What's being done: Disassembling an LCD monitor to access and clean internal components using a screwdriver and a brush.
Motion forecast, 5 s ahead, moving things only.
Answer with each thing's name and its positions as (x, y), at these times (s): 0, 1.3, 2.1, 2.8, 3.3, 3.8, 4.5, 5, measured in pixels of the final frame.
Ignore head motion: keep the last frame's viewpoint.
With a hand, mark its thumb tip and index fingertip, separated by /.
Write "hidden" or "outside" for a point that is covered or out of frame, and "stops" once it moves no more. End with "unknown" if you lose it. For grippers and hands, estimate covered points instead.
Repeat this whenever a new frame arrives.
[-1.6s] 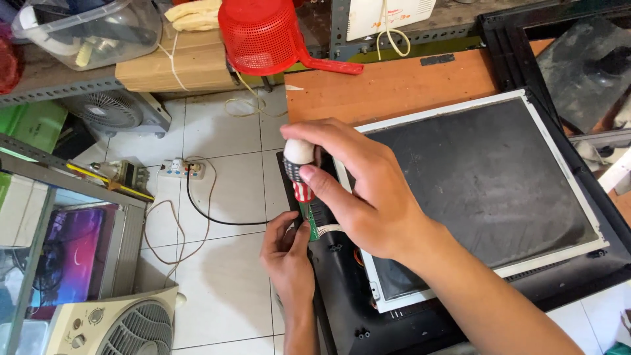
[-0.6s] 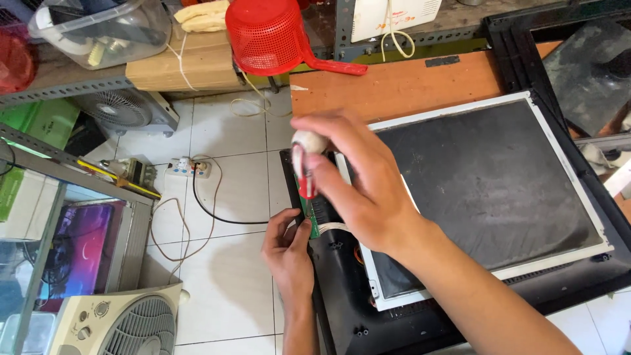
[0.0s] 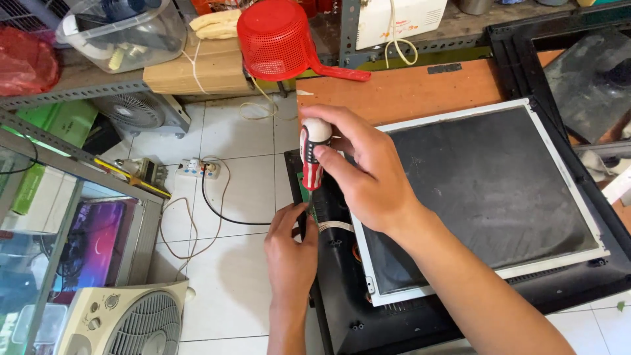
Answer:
red and white flag-pattern screwdriver: (313, 172) (305, 179) (319, 181) (437, 142) (550, 185) (515, 255) outside outside
small black screw: hidden hidden hidden (347, 208) (411, 237) (462, 239) hidden hidden
left hand: (308, 221)/(309, 205) (304, 222)/(305, 209) (308, 218)/(307, 210) (337, 215)/(342, 208) (408, 239)/(413, 230) (452, 239)/(436, 228) (508, 246)/(495, 218) (430, 243)/(421, 221)
right hand: (311, 151)/(301, 117) (298, 174)/(289, 144) (311, 162)/(303, 138) (499, 102)/(508, 77) (597, 128)/(563, 123) (477, 252)/(471, 234) outside outside

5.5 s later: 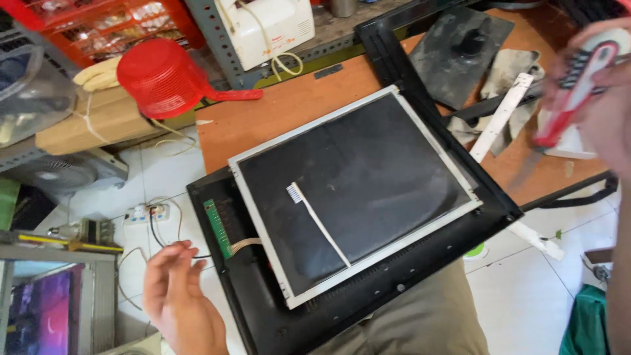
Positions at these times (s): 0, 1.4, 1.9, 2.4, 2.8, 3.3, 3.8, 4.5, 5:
red and white flag-pattern screwdriver: (564, 108) (186, 169) (192, 165) (162, 182) (164, 179) (148, 181) (149, 179) (151, 180) (145, 186)
left hand: (186, 255)/(183, 252) (221, 221)/(200, 210) (222, 221)/(203, 211) (222, 222)/(203, 212) (222, 222)/(203, 212) (222, 221)/(204, 212) (223, 222)/(204, 212) (202, 202)/(186, 190) (205, 191)/(211, 192)
right hand: (580, 71)/(569, 49) (172, 160)/(177, 127) (184, 154)/(188, 122) (149, 183)/(135, 151) (148, 178)/(141, 154) (116, 180)/(123, 161) (115, 165)/(106, 146) (126, 169)/(118, 152) (115, 181)/(119, 157)

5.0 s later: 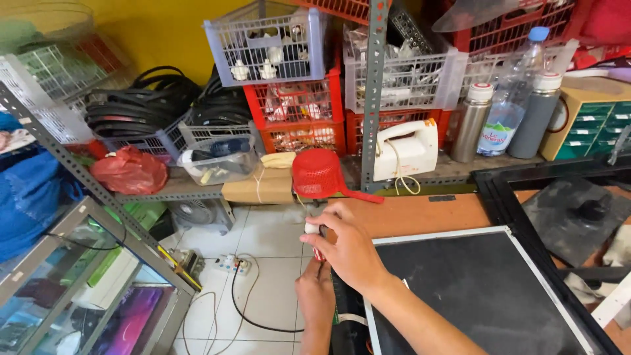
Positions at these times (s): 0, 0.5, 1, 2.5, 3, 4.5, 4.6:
red and white flag-pattern screwdriver: (317, 248) (320, 248) (319, 250) (323, 239) (325, 240) stops
right hand: (304, 238)/(308, 223) (305, 234)/(312, 223) (306, 237)/(311, 225) (317, 226)/(317, 222) (325, 226)/(318, 219) (332, 235)/(320, 225) (326, 241)/(318, 226)

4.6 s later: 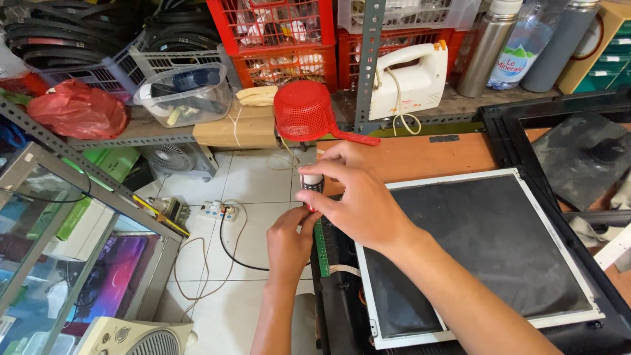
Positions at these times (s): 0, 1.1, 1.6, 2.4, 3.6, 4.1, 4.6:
red and white flag-pattern screwdriver: (312, 193) (305, 200) (315, 199) (342, 199) (335, 206) (413, 203) (483, 235)
small black screw: hidden hidden hidden hidden hidden (340, 219) (411, 243)
left hand: (322, 212)/(313, 214) (318, 219)/(308, 220) (319, 217)/(313, 215) (313, 228)/(315, 220) (316, 225)/(311, 221) (339, 224)/(338, 218) (400, 240)/(404, 230)
right hand: (312, 190)/(302, 172) (291, 198)/(299, 173) (303, 196)/(302, 176) (345, 196)/(346, 170) (338, 216)/(334, 190) (434, 216)/(442, 176) (517, 236)/(527, 220)

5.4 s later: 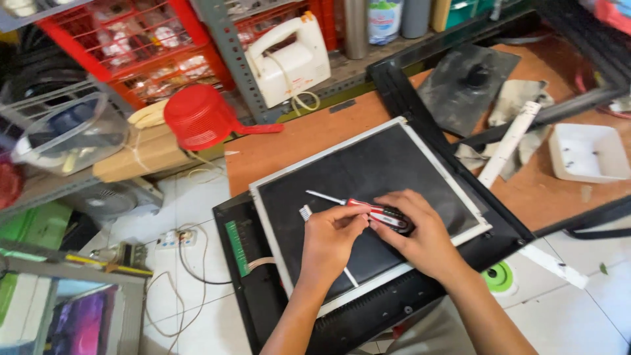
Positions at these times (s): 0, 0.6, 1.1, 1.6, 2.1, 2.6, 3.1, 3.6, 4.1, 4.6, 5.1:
red and white flag-pattern screwdriver: (367, 209) (360, 209) (360, 209) (360, 209) (360, 209) (360, 209) (360, 209) (360, 209) (355, 209) (485, 202) (443, 214)
narrow green circuit board: (238, 248) (238, 248) (238, 248) (238, 248) (238, 248) (232, 245) (224, 251) (228, 239) stops
metal-framed LCD panel: (365, 212) (365, 212) (365, 212) (365, 212) (365, 212) (365, 212) (365, 212) (356, 210) (357, 211) (378, 215) (371, 213)
left hand: (367, 219)/(371, 208) (404, 212)/(407, 208) (301, 240)/(304, 229) (275, 288)/(275, 265) (260, 290)/(257, 264) (242, 267)/(242, 259) (224, 282)/(245, 258) (308, 302)/(288, 285) (298, 306)/(292, 295) (318, 317)/(312, 311) (304, 318)/(304, 316)
right hand: (372, 224)/(375, 203) (441, 206)/(440, 196) (590, 167)/(574, 141) (439, 212)/(460, 189) (430, 263)/(454, 203) (421, 258)/(440, 203) (417, 286)/(420, 221) (395, 273)/(394, 220) (388, 231)/(383, 203) (506, 230)/(494, 218) (469, 239)/(467, 222)

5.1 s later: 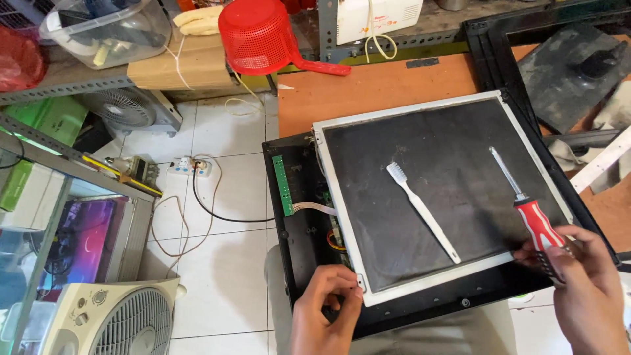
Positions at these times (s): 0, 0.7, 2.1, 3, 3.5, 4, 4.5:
red and white flag-pattern screwdriver: (531, 215) outside outside (588, 188) (571, 195) (567, 198) (561, 188)
white toothbrush: (424, 213) (424, 213) (424, 213) (424, 213) (414, 207) (302, 183) (312, 192)
metal-framed LCD panel: (444, 193) (437, 186) (431, 186) (431, 186) (436, 189) (430, 185) (430, 187)
black monitor back casing: (434, 216) (429, 218) (418, 218) (422, 216) stops
left hand: (357, 286)/(356, 284) (340, 279)/(341, 264) (385, 308)/(393, 315) (389, 301)/(388, 293) (393, 225)/(423, 214) (308, 191)/(298, 177) (307, 204)/(312, 188)
right hand: (552, 249)/(553, 230) (607, 238)/(624, 242) (619, 276)/outside (581, 205)/(588, 213) (560, 219)/(572, 227) (553, 218)/(563, 230) (550, 208)/(559, 218)

